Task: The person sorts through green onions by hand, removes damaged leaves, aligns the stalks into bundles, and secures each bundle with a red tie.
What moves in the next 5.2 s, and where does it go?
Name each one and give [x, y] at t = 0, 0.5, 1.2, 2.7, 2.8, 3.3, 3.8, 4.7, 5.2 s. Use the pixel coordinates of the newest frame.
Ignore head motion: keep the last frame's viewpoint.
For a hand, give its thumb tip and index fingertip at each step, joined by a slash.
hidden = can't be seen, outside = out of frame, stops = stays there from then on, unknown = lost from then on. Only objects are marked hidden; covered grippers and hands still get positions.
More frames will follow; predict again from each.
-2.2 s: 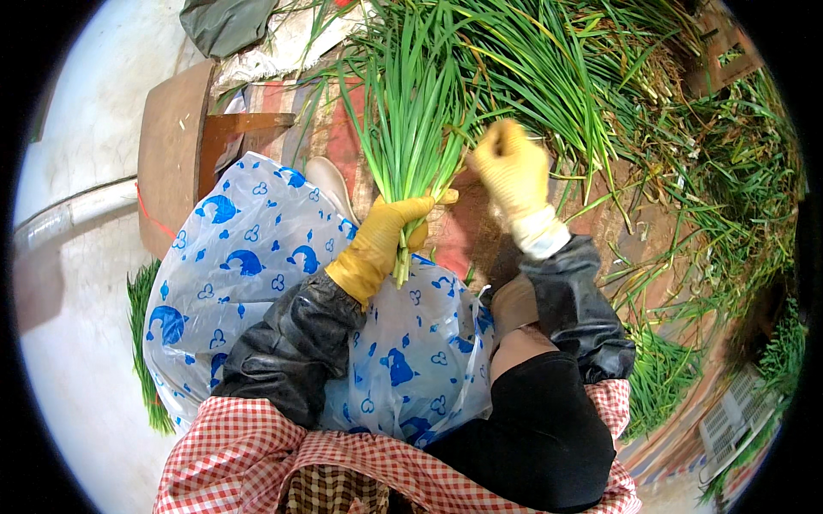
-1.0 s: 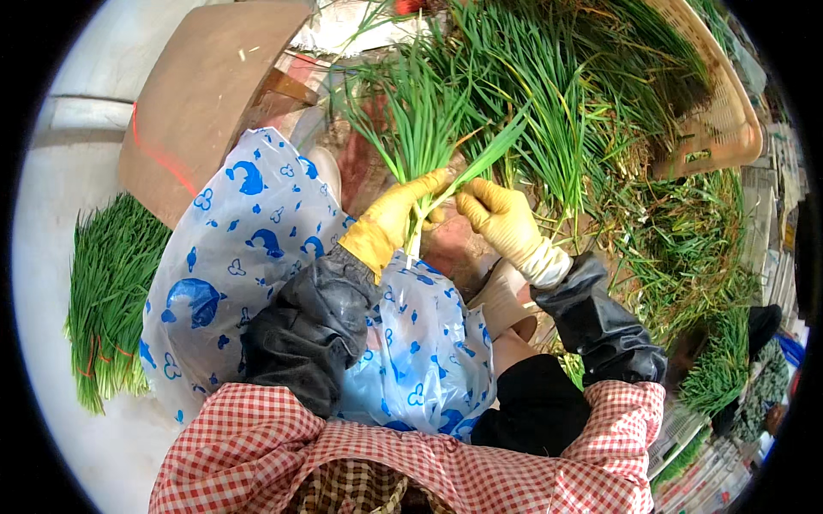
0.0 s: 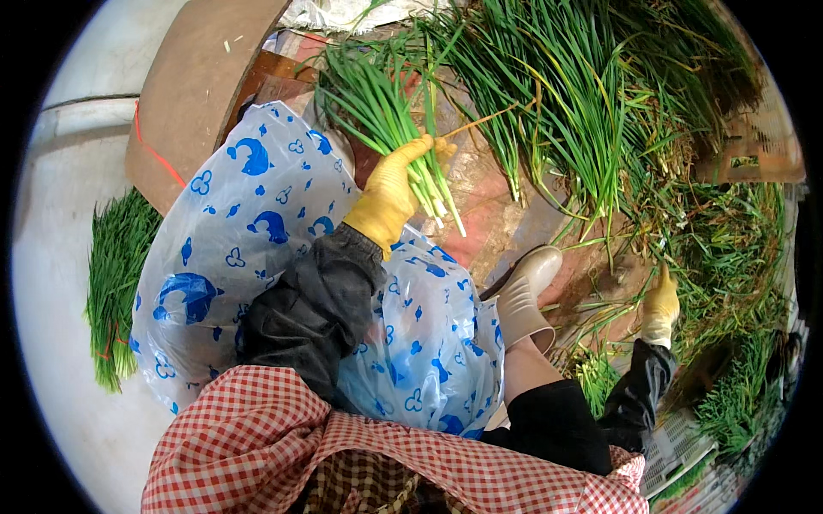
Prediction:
bunch of green onions: [386, 122] [442, 122] [490, 144] [456, 135] [460, 138] [413, 111] [419, 127] [401, 123] [398, 130]
green onion stalk: hidden [568, 146] [519, 173] hidden hidden hidden hidden hidden hidden
small clump of green onions: hidden hidden hidden hidden [517, 143] [517, 143] [521, 126] [510, 141] [527, 139]
left hand: [430, 139]/[436, 138] [466, 164]/[482, 156] [515, 199]/[515, 212] [462, 177]/[474, 197] [468, 186]/[483, 200] [443, 155]/[447, 143] [446, 175]/[449, 178] [428, 174]/[433, 175] [422, 178]/[427, 181]
right hand: [655, 278]/[658, 261] [553, 207]/[542, 207] [510, 222]/[498, 238] [483, 219]/[488, 212] [521, 196]/[525, 191] [652, 208]/[653, 190] [507, 168]/[516, 164] [506, 201]/[515, 202] [525, 190]/[530, 197]

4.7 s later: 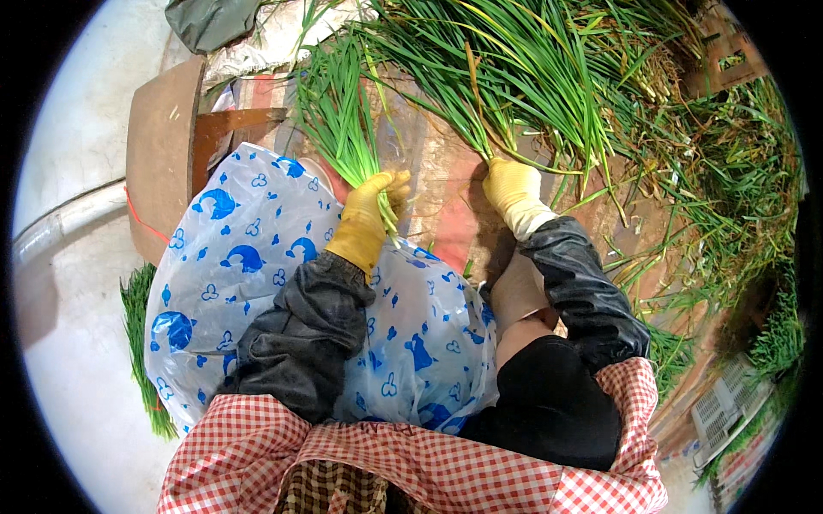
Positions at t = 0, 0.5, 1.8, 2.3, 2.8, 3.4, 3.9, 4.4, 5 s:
bunch of green onions: [350, 131] [351, 138] [309, 107] [356, 141] [388, 135] [342, 154] [360, 132] [375, 140] [394, 147]
small clump of green onions: [465, 113] [480, 105] [456, 137] [450, 125] [447, 143] [421, 119] [426, 121] [439, 139] hidden
left hand: [389, 171]/[398, 170] [387, 177]/[395, 178] [364, 139]/[355, 132] [403, 187]/[410, 186] [430, 204]/[430, 197] [384, 195]/[396, 192] [405, 201]/[398, 193] [412, 205]/[405, 193] [427, 222]/[423, 205]
right hand: [487, 175]/[498, 174] [500, 158]/[509, 164] [441, 281]/[443, 273] [461, 152]/[471, 160] [481, 125]/[479, 130] [437, 172]/[413, 175] [473, 153]/[472, 135] [493, 138]/[484, 149] [470, 77]/[441, 78]

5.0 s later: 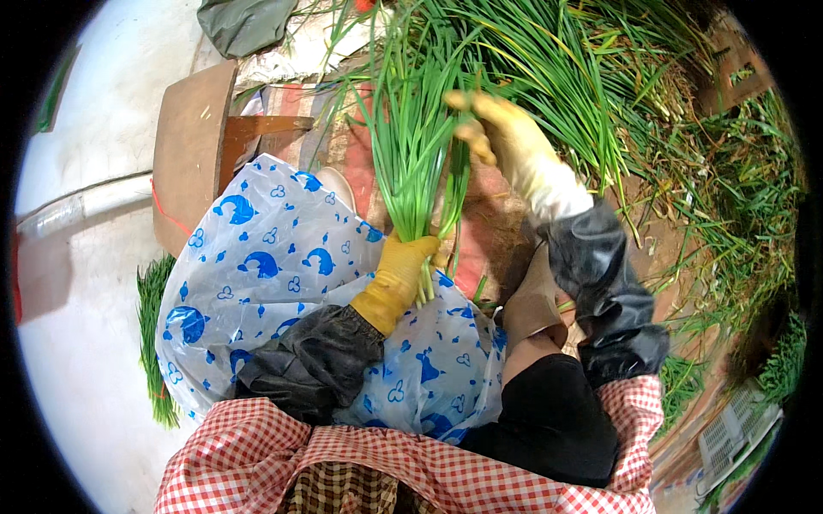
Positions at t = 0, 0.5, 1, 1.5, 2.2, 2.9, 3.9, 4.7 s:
bunch of green onions: [409, 164] [343, 161] [391, 135] [406, 133] [357, 160] [375, 136] [415, 141] [384, 141]
few green onion stalks: hidden [483, 113] [460, 145] [467, 156] hidden hidden hidden hidden
green onion stalk: hidden hidden hidden hidden [499, 148] [466, 164] hidden hidden
green onion stalk: hidden hidden hidden hidden hidden [479, 119] [470, 124] [482, 164]
left hand: [438, 239]/[436, 222] [396, 205]/[409, 192] [432, 168]/[440, 177] [444, 168]/[445, 172] [400, 211]/[411, 213] [406, 172]/[419, 171] [456, 177]/[459, 179] [424, 186]/[430, 191]
right hand: [480, 96]/[454, 97] [502, 152]/[520, 156] [475, 195]/[472, 214] [641, 214]/[652, 214] [531, 183]/[522, 193] [631, 197]/[619, 187] [464, 211]/[473, 211] [525, 216]/[501, 229]

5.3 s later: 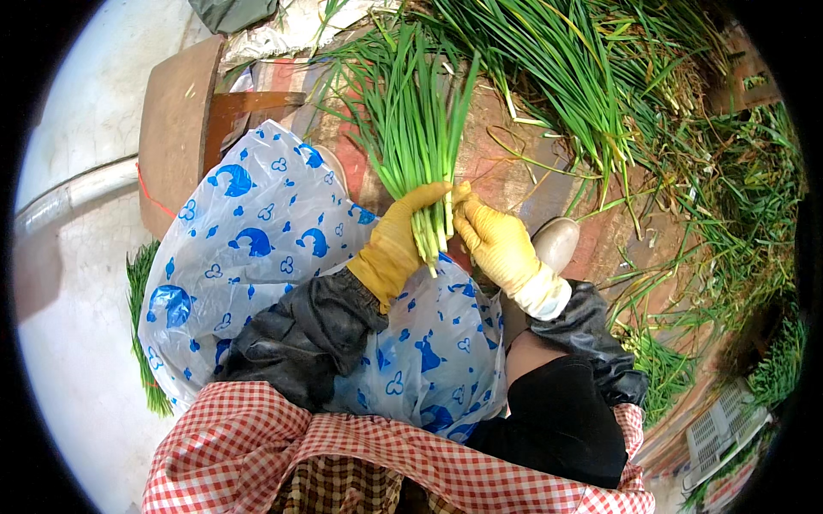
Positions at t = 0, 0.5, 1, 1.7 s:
bunch of green onions: [411, 144] [394, 144] [376, 116] [426, 148]
green onion stalk: [454, 139] [443, 134] [443, 116] [482, 141]
left hand: [437, 186]/[458, 183] [410, 190]/[431, 186] [366, 173]/[404, 173] [439, 203]/[460, 200]
right hand: [458, 223]/[461, 216] [464, 180]/[465, 155] [553, 157]/[556, 153] [462, 168]/[461, 173]

